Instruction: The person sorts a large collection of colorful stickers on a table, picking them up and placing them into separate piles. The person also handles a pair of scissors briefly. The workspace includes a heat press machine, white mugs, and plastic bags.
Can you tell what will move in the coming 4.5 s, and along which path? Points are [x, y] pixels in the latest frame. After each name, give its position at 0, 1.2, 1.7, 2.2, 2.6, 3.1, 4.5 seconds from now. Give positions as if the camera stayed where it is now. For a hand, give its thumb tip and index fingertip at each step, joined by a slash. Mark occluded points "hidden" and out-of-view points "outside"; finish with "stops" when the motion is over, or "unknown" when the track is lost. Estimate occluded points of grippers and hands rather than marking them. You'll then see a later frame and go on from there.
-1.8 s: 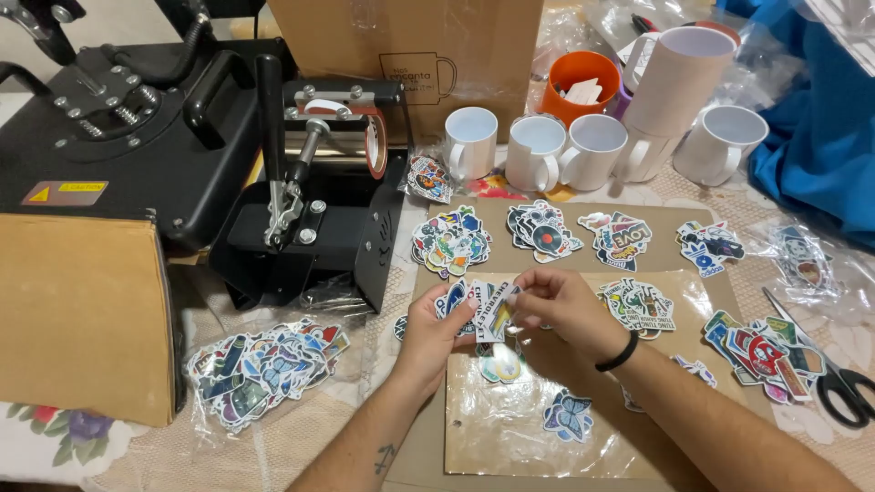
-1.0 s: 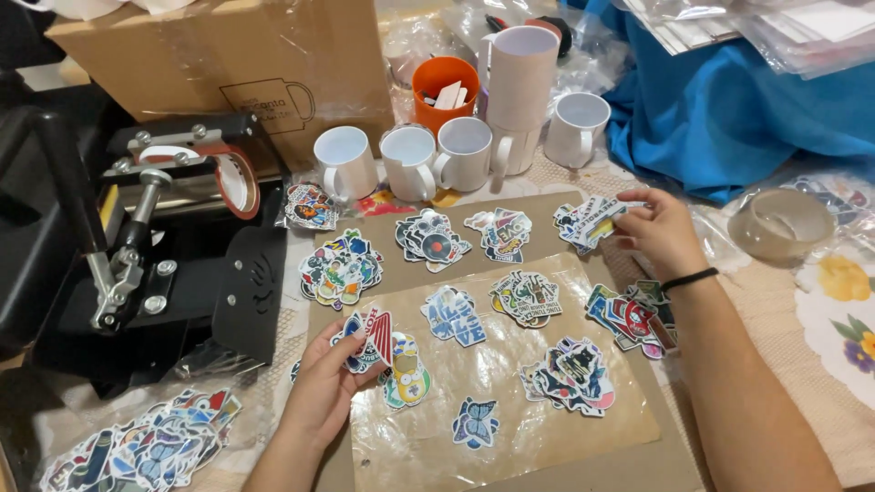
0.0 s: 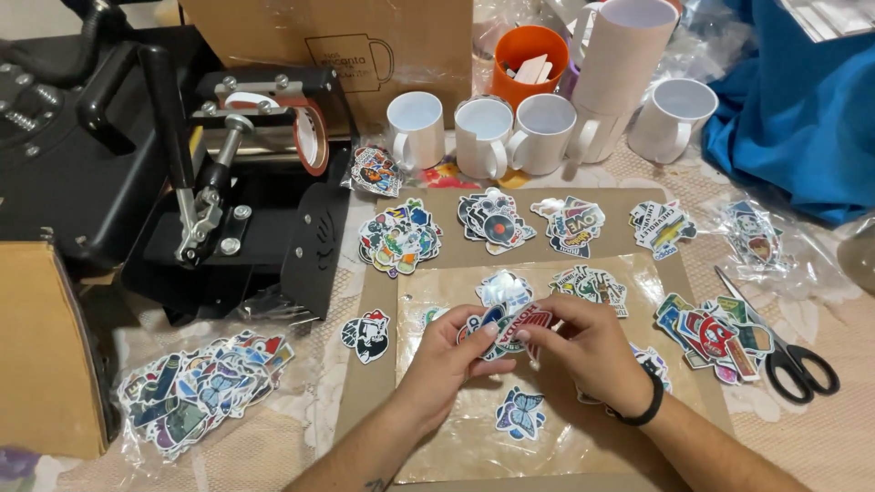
red Honda wing sticker: [522, 328] [676, 223] [676, 223] [676, 223] [676, 223] hidden hidden
round green Starbucks sticker: hidden [526, 310] [595, 272] [663, 235] [663, 235] [663, 235] hidden
blue oval Ford sticker: [491, 317] [487, 315] [488, 316] [511, 330] [513, 331] [680, 211] hidden
Adidas logo sticker: hidden [505, 333] [514, 324] [526, 346] [527, 347] [513, 332] [666, 222]
right hand: [519, 331]/[520, 324] [542, 305]/[535, 307] [619, 239]/[637, 216] [518, 328]/[513, 320] [518, 333]/[518, 321] [701, 204]/[701, 209] [666, 222]/[677, 207]

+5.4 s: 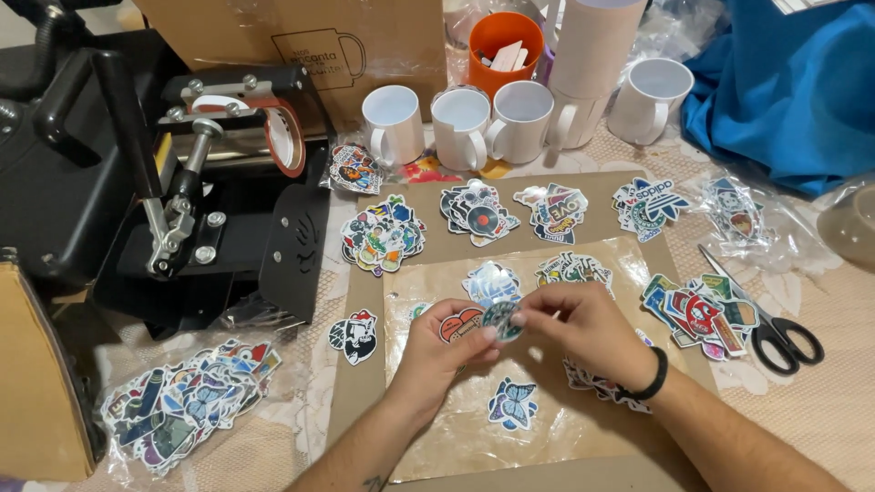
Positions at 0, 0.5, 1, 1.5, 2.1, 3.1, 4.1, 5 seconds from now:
round green Starbucks sticker: [502, 321] [525, 299] [510, 314] [620, 212] [650, 216] stops
red heart sticker with bandage: [461, 325] [467, 324] [450, 322] [465, 320] [432, 279] [384, 248] stops
clear plastic bag of stickers: [186, 399] [186, 399] [186, 399] [186, 399] [186, 399] [186, 399] [204, 404] [198, 402]
left hand: [495, 330]/[484, 314] [483, 314]/[485, 310] [487, 327]/[469, 310] [475, 333]/[473, 302] [433, 274]/[441, 272] [274, 366]/[280, 327] [235, 439]/[180, 379] [246, 437]/[178, 378]
right hand: [514, 317]/[511, 320] [546, 296]/[531, 287] [528, 311]/[530, 313] [633, 218]/[632, 213] [650, 207]/[676, 196] [429, 357]/[404, 363] [253, 416]/[212, 369] [220, 417]/[259, 387]

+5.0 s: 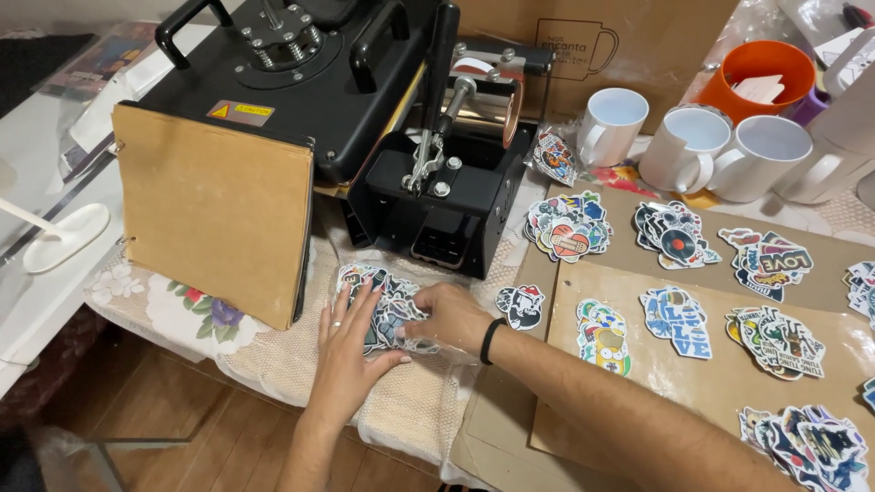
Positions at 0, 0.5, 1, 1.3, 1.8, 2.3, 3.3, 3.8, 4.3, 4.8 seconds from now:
clear plastic bag of stickers: [383, 312] [396, 302] stops
thick stack of assorted stickers: [401, 321] [530, 322] [673, 336] [672, 335] [667, 328] [673, 327] [663, 332] [668, 334] [672, 340] [675, 340]
pale blue butterfly sticker: hidden [519, 321] [577, 321] [613, 321] [676, 321] [694, 323] hidden hidden [685, 332] [688, 330]
left hand: [410, 356]/[380, 286] [395, 331]/[384, 289] [678, 313]/[693, 293] [677, 325]/[701, 329] [685, 336]/[670, 320] [673, 317]/[673, 329] [673, 316]/[672, 324] [685, 318]/[694, 322] [695, 361]/[694, 339] [693, 367]/[691, 341]
right hand: [394, 331]/[436, 319] [526, 327]/[520, 328] [676, 346]/[668, 322] [678, 347]/[687, 309] [706, 339]/[701, 323] [691, 341]/[712, 311] [698, 355]/[684, 323] [698, 352]/[696, 331] [732, 361]/[715, 341] [731, 359]/[725, 343]

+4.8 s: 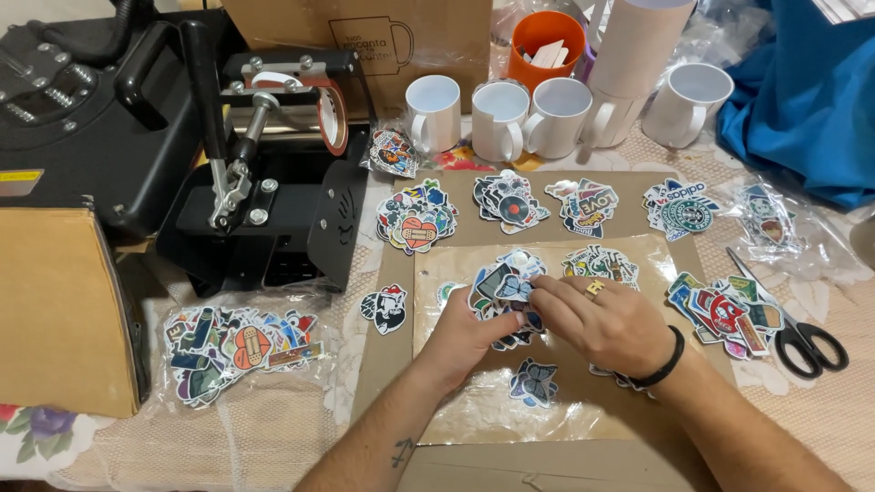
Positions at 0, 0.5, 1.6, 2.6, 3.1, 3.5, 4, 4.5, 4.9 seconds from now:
thick stack of assorted stickers: [503, 301] [477, 285] [496, 314] [475, 294] [494, 311] [499, 318] [498, 317] [481, 302] [488, 311]
pale blue butterfly sticker: [514, 288] [537, 377] [534, 379] hidden hidden hidden hidden hidden hidden
purple butterfly sticker: hidden [494, 273] [513, 313] [542, 359] [538, 372] [538, 372] [538, 372] hidden hidden
bright blue butterfly sticker: hidden hidden hidden [495, 292] [512, 309] [517, 307] [526, 303] [538, 369] [535, 375]
left hand: [526, 320]/[523, 296] [499, 290]/[484, 271] [529, 342]/[526, 319] [497, 311]/[487, 285] [519, 326]/[516, 302] [499, 300]/[503, 301] [515, 304]/[522, 315] [485, 287]/[495, 296] [498, 293]/[504, 302]
right hand: [541, 306]/[536, 293] [573, 405]/[557, 380] [540, 323]/[527, 314] [567, 374]/[556, 361] [526, 325]/[523, 301] [538, 313]/[514, 303] [535, 317]/[532, 319] [547, 352]/[543, 354] [536, 320]/[532, 310]

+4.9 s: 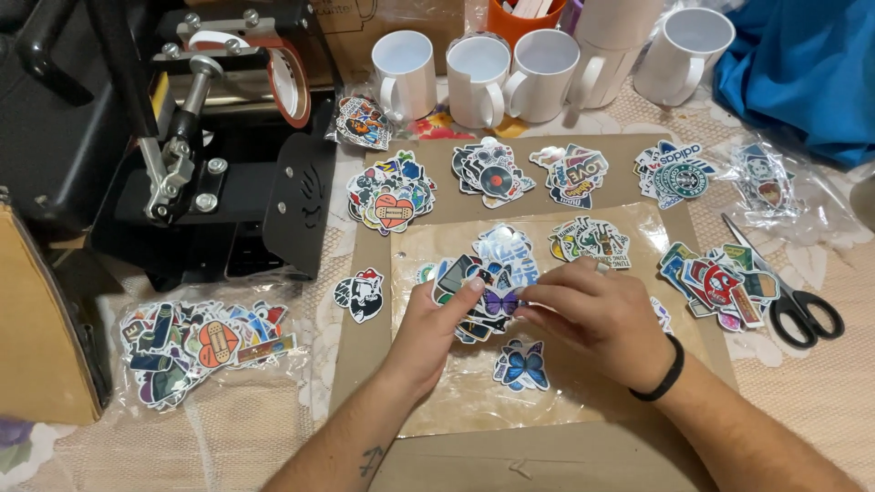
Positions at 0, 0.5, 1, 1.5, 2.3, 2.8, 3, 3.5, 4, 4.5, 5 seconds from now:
thick stack of assorted stickers: [473, 297] [468, 290] [472, 298] [477, 300] [478, 307] [485, 311] [482, 305] [479, 309] [475, 308] [474, 306] [478, 300]
purple butterfly sticker: [502, 302] [522, 290] [526, 359] [526, 359] hidden hidden hidden hidden hidden hidden hidden
pale blue butterfly sticker: hidden [492, 284] [504, 295] [509, 305] [523, 365] stops
orange and red cartoon sticker: hidden hidden hidden [494, 293] [495, 307] [498, 299] [519, 287] [644, 340] [663, 330] stops
left hand: [483, 277]/[490, 285] [473, 272]/[484, 277] [480, 280]/[491, 286] [482, 282]/[492, 289] [491, 283]/[498, 292] [522, 340]/[517, 311] [513, 330]/[511, 300] [501, 326]/[484, 292] [498, 326]/[492, 293] [497, 324]/[489, 291] [503, 308]/[499, 287]
right hand: [524, 305]/[519, 294] [529, 297]/[520, 286] [521, 306]/[507, 287] [522, 307]/[517, 305] [517, 315]/[502, 299] [522, 315]/[516, 304] [551, 303]/[538, 296] [645, 379]/[650, 360] [667, 285]/[672, 282] [604, 377]/[584, 344] [513, 313]/[516, 270]

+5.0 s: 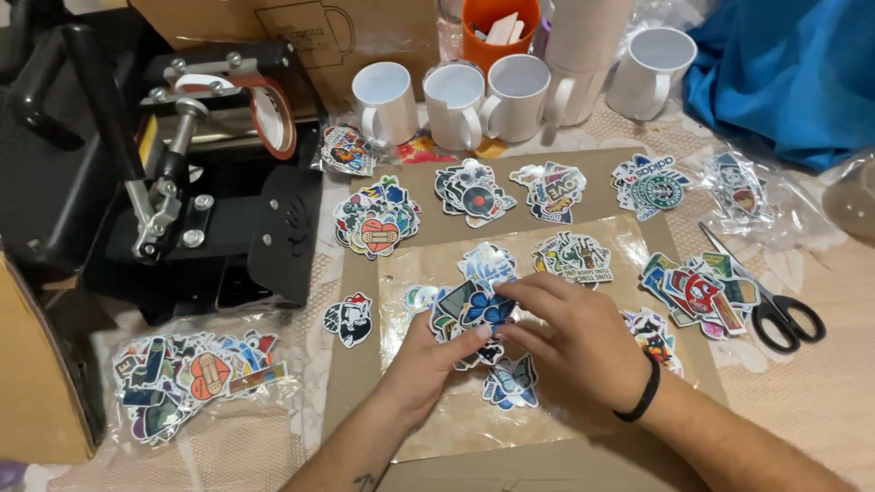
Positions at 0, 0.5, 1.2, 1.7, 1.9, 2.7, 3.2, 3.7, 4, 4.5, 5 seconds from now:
thick stack of assorted stickers: [466, 321] [468, 319] [458, 314] [468, 324] [467, 326] [459, 317] [471, 316] [468, 321] [470, 325] [451, 313] [444, 305]
bright blue butterfly sticker: [488, 309] [493, 320] [506, 380] [508, 382] [508, 382] hidden hidden hidden hidden hidden hidden
bright blue butterfly sticker: hidden [487, 300] [481, 301] [492, 311] [503, 309] [505, 374] stops
black eight-ball sticker: hidden hidden hidden hidden [491, 327] [484, 309] [493, 313] [497, 314] [500, 318] [489, 312] [471, 197]
left hand: [490, 328]/[486, 307] [476, 310]/[467, 299] [472, 307]/[472, 291] [498, 341]/[496, 309] [494, 341]/[491, 311] [474, 310]/[478, 298] [482, 321]/[493, 305] [477, 312]/[485, 304] [482, 318]/[490, 316] [463, 299]/[470, 313] [454, 286]/[461, 300]
right hand: [499, 332]/[501, 290] [506, 318]/[507, 320] [513, 386]/[510, 363] [506, 353]/[501, 311] [528, 321]/[513, 305] [491, 327]/[492, 295] [497, 317]/[511, 316] [501, 322]/[511, 318] [506, 324]/[493, 276] [511, 307]/[510, 306] [463, 208]/[471, 185]

